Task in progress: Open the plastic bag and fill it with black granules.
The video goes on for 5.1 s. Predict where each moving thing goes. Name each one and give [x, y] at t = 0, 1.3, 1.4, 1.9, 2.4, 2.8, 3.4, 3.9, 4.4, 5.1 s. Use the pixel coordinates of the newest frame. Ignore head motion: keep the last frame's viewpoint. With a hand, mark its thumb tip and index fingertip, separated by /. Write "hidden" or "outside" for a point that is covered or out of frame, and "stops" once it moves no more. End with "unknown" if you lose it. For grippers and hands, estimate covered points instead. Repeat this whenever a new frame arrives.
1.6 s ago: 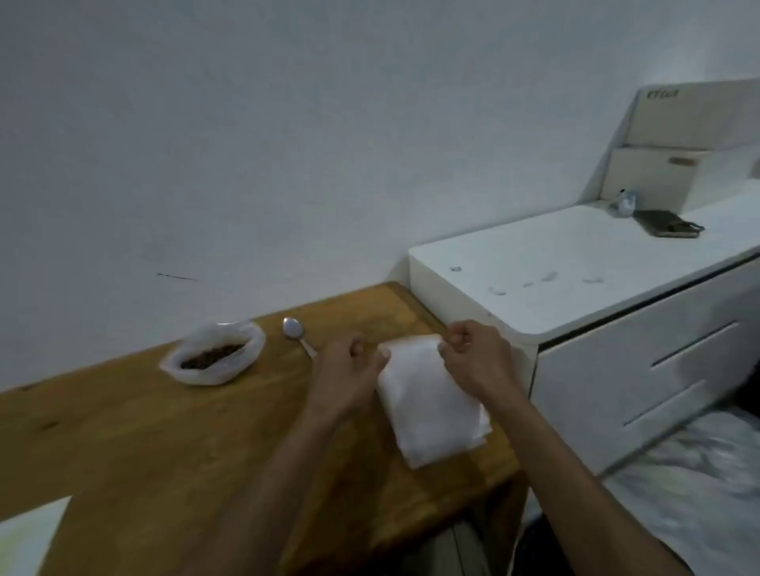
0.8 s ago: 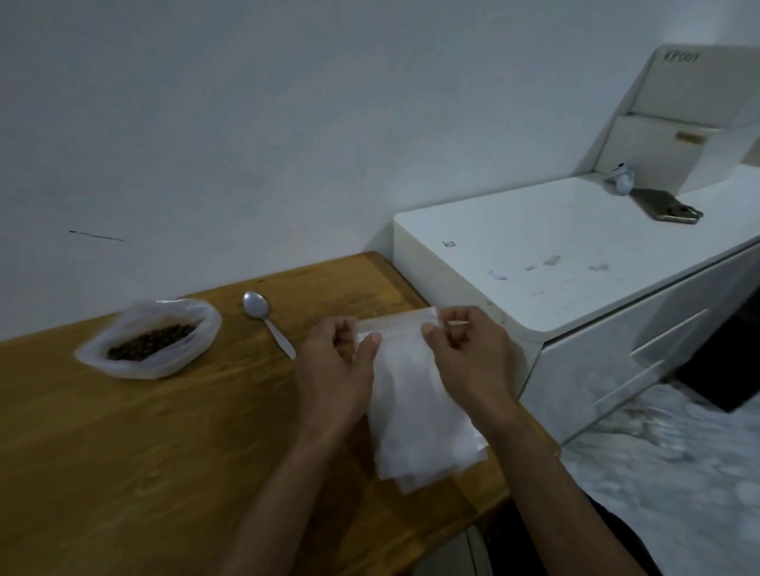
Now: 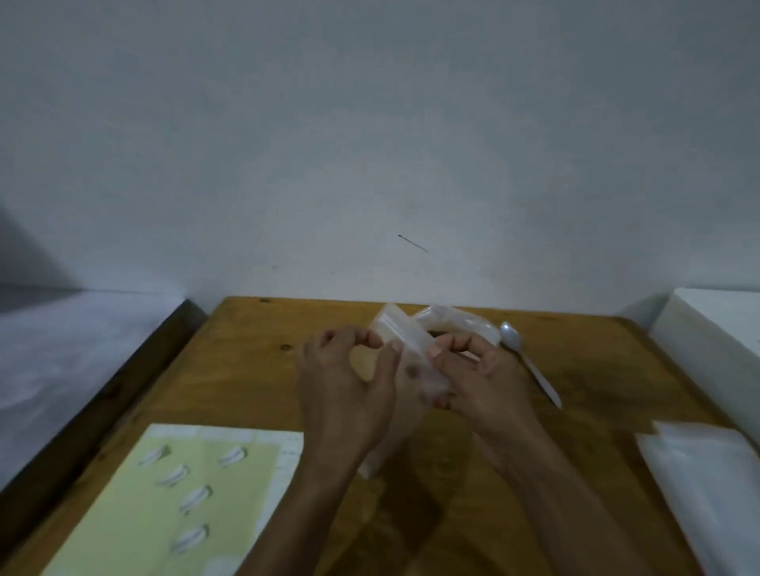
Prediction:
clear plastic zip bag: [404, 386] [436, 365] [432, 364] [396, 375] [387, 382] [384, 382] [385, 385] [388, 382] [396, 381] [389, 378]
metal spoon: [527, 361] [527, 361] [527, 361] [527, 361] [527, 361] [526, 356] [532, 345] [493, 326] [470, 339] [493, 339]
left hand: [396, 338]/[381, 343] [429, 349]/[437, 369] [432, 349]/[437, 369] [449, 442]/[405, 303] [432, 421]/[411, 332] [427, 404]/[401, 316] [432, 404]/[395, 316] [441, 396]/[398, 316] [449, 397]/[410, 316] [448, 388]/[399, 313]
right hand: [427, 346]/[425, 350] [456, 349]/[455, 333] [441, 360]/[433, 347] [432, 366]/[413, 344] [425, 371]/[414, 352] [523, 356]/[530, 351] [552, 349]/[544, 355] [506, 308]/[495, 311] [480, 334]/[470, 335] [522, 334]/[513, 329]

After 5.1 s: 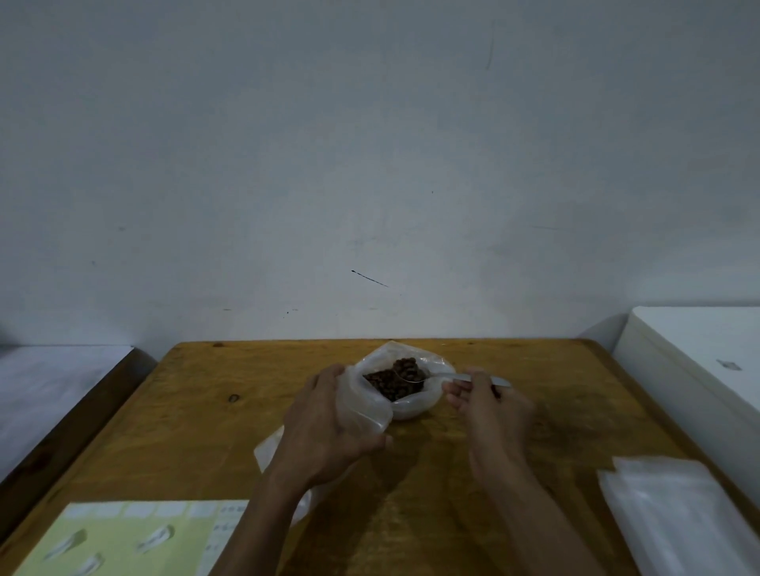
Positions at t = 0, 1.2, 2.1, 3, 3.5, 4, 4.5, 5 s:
clear plastic zip bag: [335, 430] [334, 429] [336, 425] [335, 430] [349, 434] [348, 408] [339, 411] [344, 414]
metal spoon: [449, 376] [445, 385] [424, 375] [456, 387] [460, 401] [449, 387] [439, 424] [439, 424]
left hand: [395, 439]/[346, 357] [384, 440]/[350, 365] [381, 436]/[345, 357] [394, 445]/[351, 365] [412, 449]/[363, 362] [396, 432]/[341, 343] [393, 413]/[325, 333] [307, 363]/[310, 334]
right hand: [473, 372]/[464, 367] [469, 383]/[459, 380] [446, 364]/[427, 360] [482, 381]/[467, 380] [488, 395]/[466, 391] [464, 376]/[451, 382] [380, 388]/[387, 375] [377, 353]/[382, 355]

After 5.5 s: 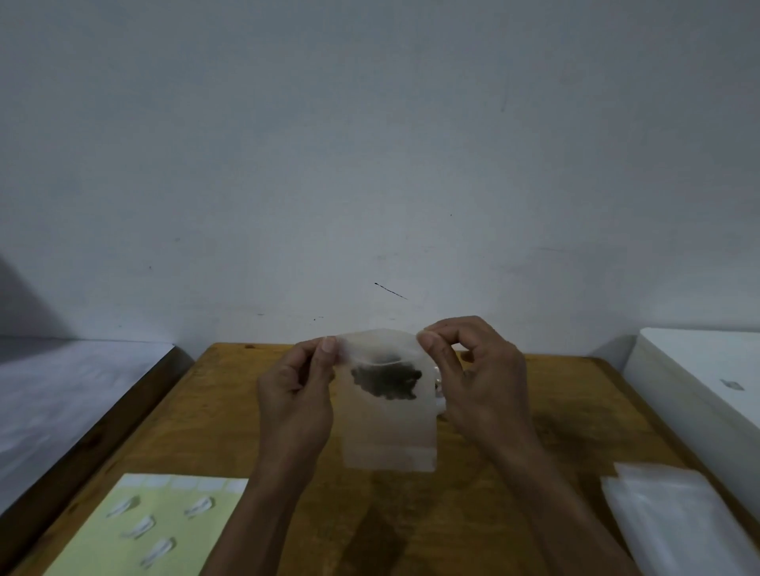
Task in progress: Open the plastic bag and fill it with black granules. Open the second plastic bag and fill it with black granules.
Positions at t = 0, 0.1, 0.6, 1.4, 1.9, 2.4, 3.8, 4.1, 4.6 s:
clear plastic zip bag: [388, 401] [386, 403] [371, 419] [377, 434] [364, 427] [338, 479] [327, 555] stops
clear plastic zip bag: [685, 523] [685, 523] [685, 523] [685, 523] [685, 523] [685, 523] [685, 523] outside [700, 547]
left hand: [326, 341]/[344, 338] [341, 347]/[354, 347] [353, 368]/[359, 367] [375, 381]/[373, 377] [348, 370]/[350, 377] [310, 399]/[314, 414] [523, 462]/[503, 450] [643, 483]/[617, 496] [643, 443]/[618, 437]
right hand: [424, 334]/[421, 341] [427, 333]/[425, 341] [388, 372]/[398, 357] [394, 375]/[403, 355] [409, 368]/[408, 375] [385, 405]/[388, 421] [588, 460]/[595, 448] [695, 495]/[721, 478] [707, 446]/[736, 419]

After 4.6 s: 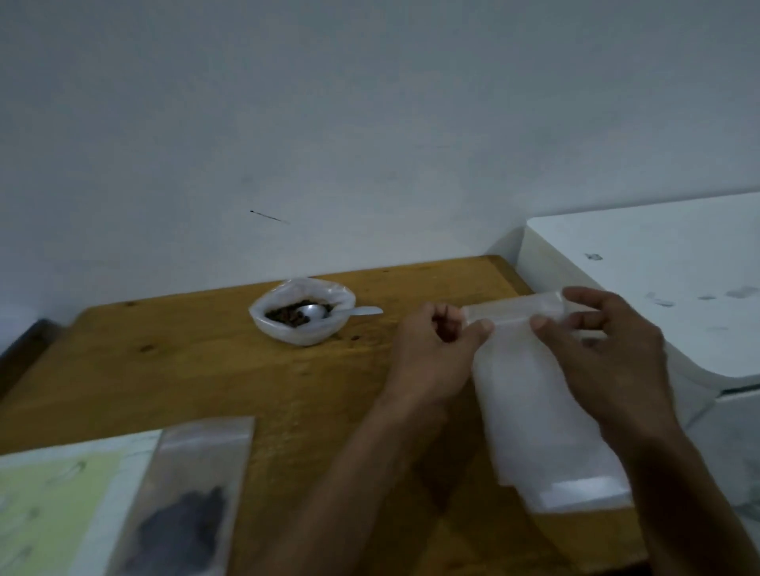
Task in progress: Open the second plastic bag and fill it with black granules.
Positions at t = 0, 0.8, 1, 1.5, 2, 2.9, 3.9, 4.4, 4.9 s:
clear plastic zip bag: [534, 398] [221, 411] [221, 389] [227, 375] [218, 333] [171, 340] [225, 345] [232, 347] [213, 333]
metal spoon: [338, 312] [338, 312] [338, 312] [338, 312] [338, 312] [338, 312] [326, 300] [326, 307] [338, 285]
left hand: [486, 320]/[468, 320] [220, 343]/[233, 351] [262, 343]/[228, 323] [272, 368]/[244, 297] [217, 284]/[224, 327] [243, 375]/[209, 273] [285, 347]/[248, 298] [292, 349]/[254, 297] [279, 327]/[238, 278]
right hand: [535, 311]/[565, 282] [256, 335]/[254, 337] [265, 328]/[263, 337] [262, 313]/[259, 324] [238, 302]/[232, 306] [234, 329]/[211, 312] [347, 288]/[335, 295] [344, 294]/[328, 311] [370, 274]/[351, 286]

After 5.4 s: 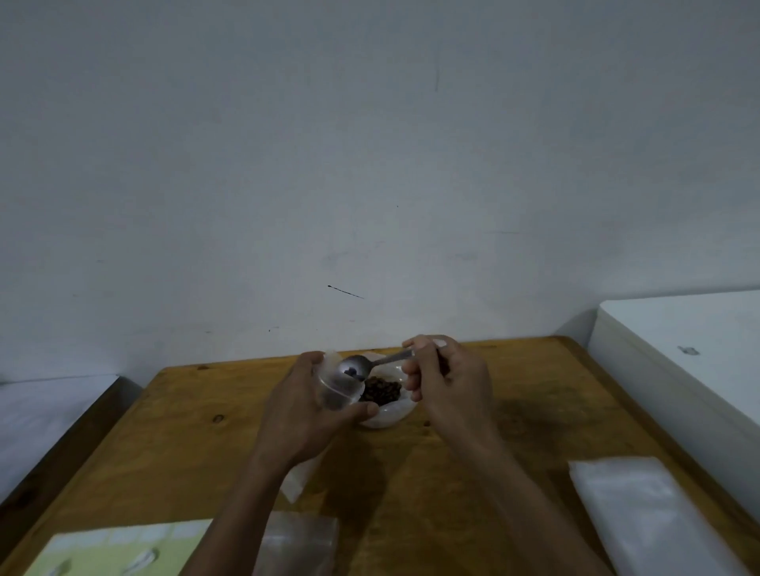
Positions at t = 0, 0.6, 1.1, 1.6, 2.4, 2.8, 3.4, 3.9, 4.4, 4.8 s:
clear plastic zip bag: [318, 416] [314, 412] [321, 414] [318, 419] [313, 415] [328, 416] [309, 413] [311, 409] [326, 449] [310, 472]
metal spoon: [391, 357] [410, 396] [428, 373] [436, 374] [421, 382] [424, 376] [408, 393] stops
left hand: [377, 408]/[325, 351] [378, 422]/[334, 359] [384, 426]/[340, 359] [382, 417]/[331, 351] [376, 418]/[328, 352] [394, 420]/[343, 352] [366, 407]/[308, 343] [371, 404]/[302, 334] [314, 389]/[317, 388] [308, 400]/[312, 419]
right hand: [424, 338]/[407, 351] [431, 387]/[413, 397] [463, 361]/[445, 372] [467, 367]/[449, 371] [456, 377]/[441, 384] [467, 364]/[445, 379] [427, 388]/[430, 390] [350, 378]/[349, 385] [343, 379]/[349, 377] [324, 406]/[340, 381]

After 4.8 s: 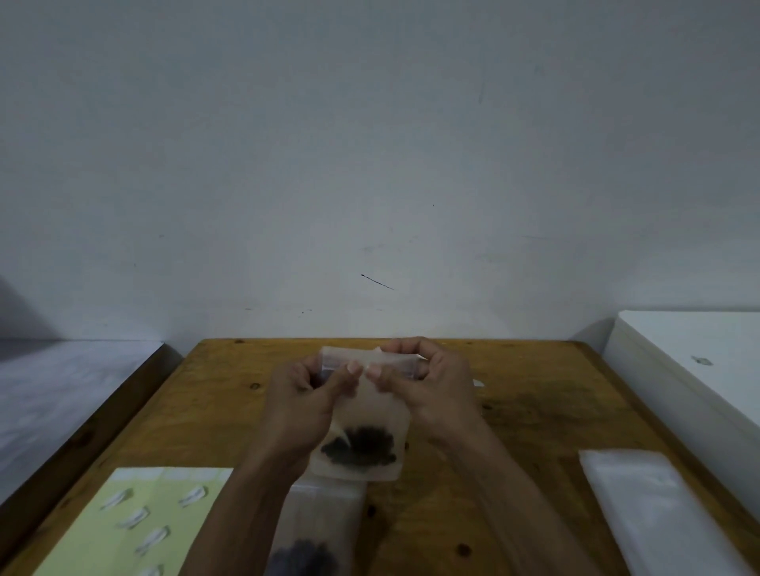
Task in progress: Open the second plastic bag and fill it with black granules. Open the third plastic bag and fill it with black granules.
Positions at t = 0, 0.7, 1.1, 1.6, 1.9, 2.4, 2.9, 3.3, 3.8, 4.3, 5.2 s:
clear plastic zip bag: [365, 414] [298, 528] outside [321, 537] stops
clear plastic zip bag: [653, 515] [653, 515] [653, 515] [653, 515] [653, 515] [631, 539] [635, 509] [498, 460] [375, 395] [354, 373] [360, 390]
left hand: [354, 364]/[356, 381] [301, 425]/[303, 442] [296, 485]/[266, 454] [301, 466]/[266, 438] [381, 441]/[349, 414] [603, 477]/[586, 488] [619, 429]/[611, 427] [525, 383]/[524, 405] [389, 346]/[382, 375] [367, 355]/[376, 375] [420, 439]/[389, 337]
right hand: [369, 369]/[383, 350] [340, 445]/[347, 423] [322, 489]/[329, 447] [333, 471]/[343, 432] [438, 444]/[445, 414] [644, 490]/[675, 469] [676, 447]/[719, 424] [580, 396]/[576, 380] [390, 386]/[383, 375] [377, 376]/[370, 369] [385, 401]/[382, 370]

